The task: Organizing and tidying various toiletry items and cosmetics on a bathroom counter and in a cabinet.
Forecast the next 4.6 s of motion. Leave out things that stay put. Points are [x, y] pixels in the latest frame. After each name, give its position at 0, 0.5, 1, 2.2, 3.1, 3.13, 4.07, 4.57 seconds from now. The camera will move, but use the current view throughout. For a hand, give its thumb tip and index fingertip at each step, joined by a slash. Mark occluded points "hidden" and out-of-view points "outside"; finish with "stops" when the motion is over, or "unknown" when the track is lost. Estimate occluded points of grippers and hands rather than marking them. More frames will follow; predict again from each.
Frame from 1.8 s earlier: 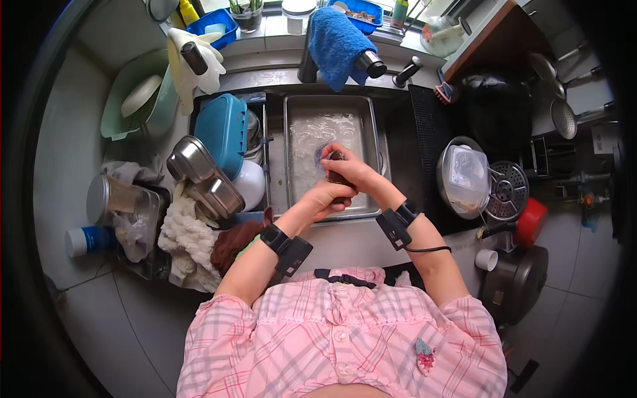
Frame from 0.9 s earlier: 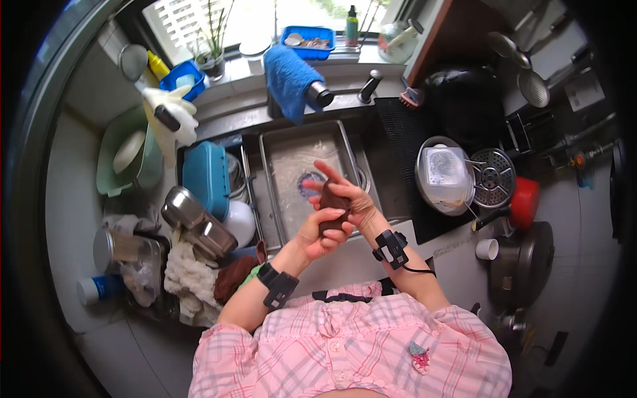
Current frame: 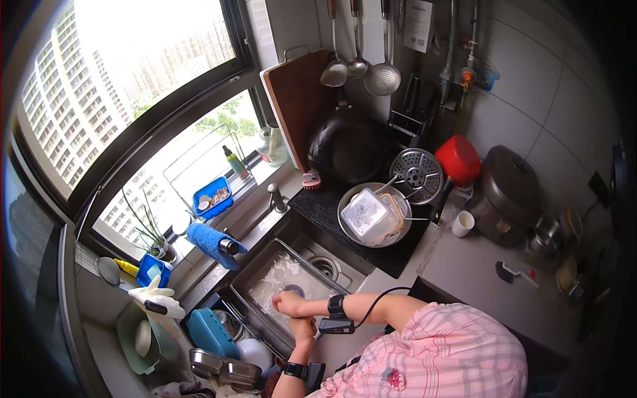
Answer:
brown cloth: [301, 315] [308, 318] [317, 321] hidden hidden hidden hidden hidden
left hand: [310, 311]/[308, 315] [315, 310]/[315, 315] [331, 334]/[322, 321] unknown
right hand: [279, 307]/[276, 309] [286, 300]/[284, 303] [319, 311]/[308, 308] unknown

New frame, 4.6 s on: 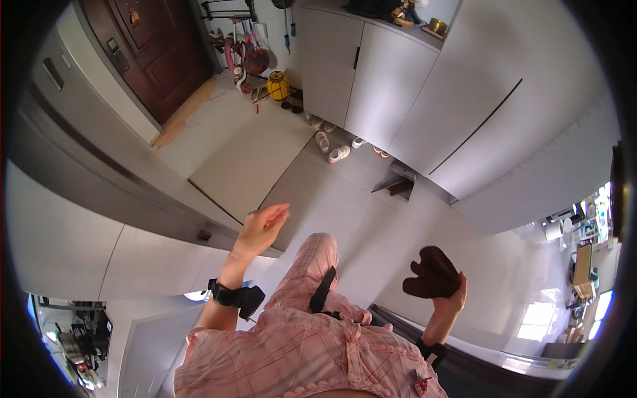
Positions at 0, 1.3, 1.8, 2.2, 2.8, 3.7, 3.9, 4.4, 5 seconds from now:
brown cloth: [433, 275] [317, 92] [292, 53] [266, 59] [225, 61] [181, 55] [165, 64] [118, 89] [86, 137]
left hand: [285, 215]/[287, 206] [141, 81]/[130, 78] [117, 62]/[109, 58] [82, 74]/[73, 73] [89, 67]/[83, 61] [120, 75]/[114, 79] [115, 79]/[109, 83] [82, 110]/[78, 115] [70, 175]/[70, 183]
right hand: [463, 272]/[453, 263] [323, 68]/[312, 73] [292, 35]/[283, 40] [266, 37]/[259, 43] [223, 41]/[218, 47] [172, 46]/[172, 52] [157, 53]/[156, 60] [112, 82]/[111, 89] [80, 133]/[79, 137]

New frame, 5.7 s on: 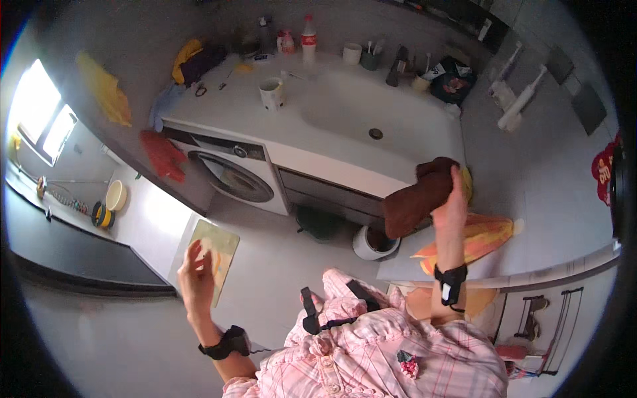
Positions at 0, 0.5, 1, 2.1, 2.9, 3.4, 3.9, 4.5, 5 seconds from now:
brown cloth: [418, 198] [395, 184] [375, 170] [268, 120] stops
white mug with yellow toothbrush: [272, 93] [272, 93] [276, 96] [248, 66] [243, 79] stops
white and blue toothpaste tube: [297, 77] [297, 77] [297, 77] [297, 77] [297, 77] [297, 77] [297, 77] [307, 90] [312, 85]
left hand: [209, 254]/[200, 242] [249, 144]/[249, 139] [285, 112]/[280, 118] [240, 88]/[241, 91] [240, 110]/[232, 107] [238, 110]/[233, 105] [241, 108]/[237, 105] [245, 110]/[240, 105] [238, 111]/[236, 108]
right hand: [457, 169]/[441, 165] [399, 170]/[415, 163] [381, 164]/[389, 153] [397, 88]/[415, 73] unknown

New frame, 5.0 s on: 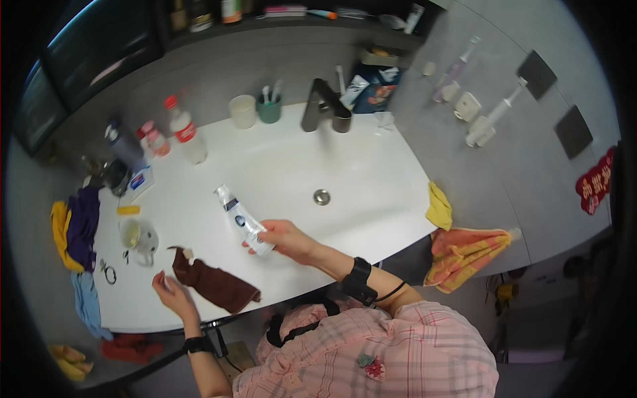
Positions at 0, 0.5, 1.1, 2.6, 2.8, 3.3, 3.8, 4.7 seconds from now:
white and blue toothpaste tube: [242, 219] [327, 232] [343, 223] [394, 129] [483, 96] [478, 103] [476, 102] [470, 96]
left hand: [167, 278]/[161, 273] [165, 271]/[158, 267] [169, 279]/[161, 272] [171, 280]/[164, 272] [168, 278]/[162, 269] [167, 279]/[161, 269] [168, 280]/[163, 270] [143, 249]/[148, 252]
right hand: [261, 233]/[250, 234] [344, 237]/[338, 244] [354, 248]/[342, 235] [422, 120]/[420, 128] [504, 93]/[500, 99] [487, 86]/[491, 90] [489, 91]/[493, 78] [201, 141]/[217, 107]

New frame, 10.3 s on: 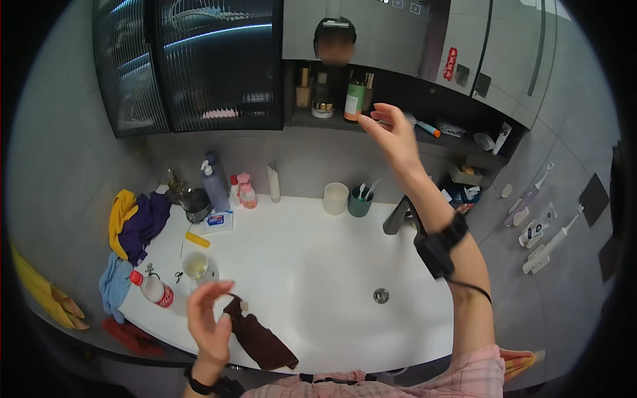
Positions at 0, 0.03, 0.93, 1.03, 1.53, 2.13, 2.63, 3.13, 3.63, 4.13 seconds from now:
green cosmetic bottle: [354, 100] [354, 100] [267, 254] [262, 255] stops
small cream jar with gold lid: [322, 109] [322, 109] [322, 109] [322, 109] [322, 109] [322, 109] [322, 109] [327, 112] [266, 290] [264, 285]
left hand: [221, 325]/[203, 290] [234, 317]/[218, 288] [255, 309]/[253, 298] [249, 312]/[247, 302] [262, 311]/[263, 303] [272, 310]/[271, 303] [266, 324]/[267, 318] [240, 330]/[238, 322] [251, 317]/[243, 304] [279, 291]/[248, 265]
right hand: [369, 119]/[383, 105] [358, 114]/[380, 101] [265, 267]/[269, 253] [261, 270]/[264, 255] [416, 265]/[437, 242] [560, 324]/[574, 316] [381, 156]/[388, 142] [312, 116]/[329, 116] [265, 300]/[266, 282] [355, 127]/[371, 112]

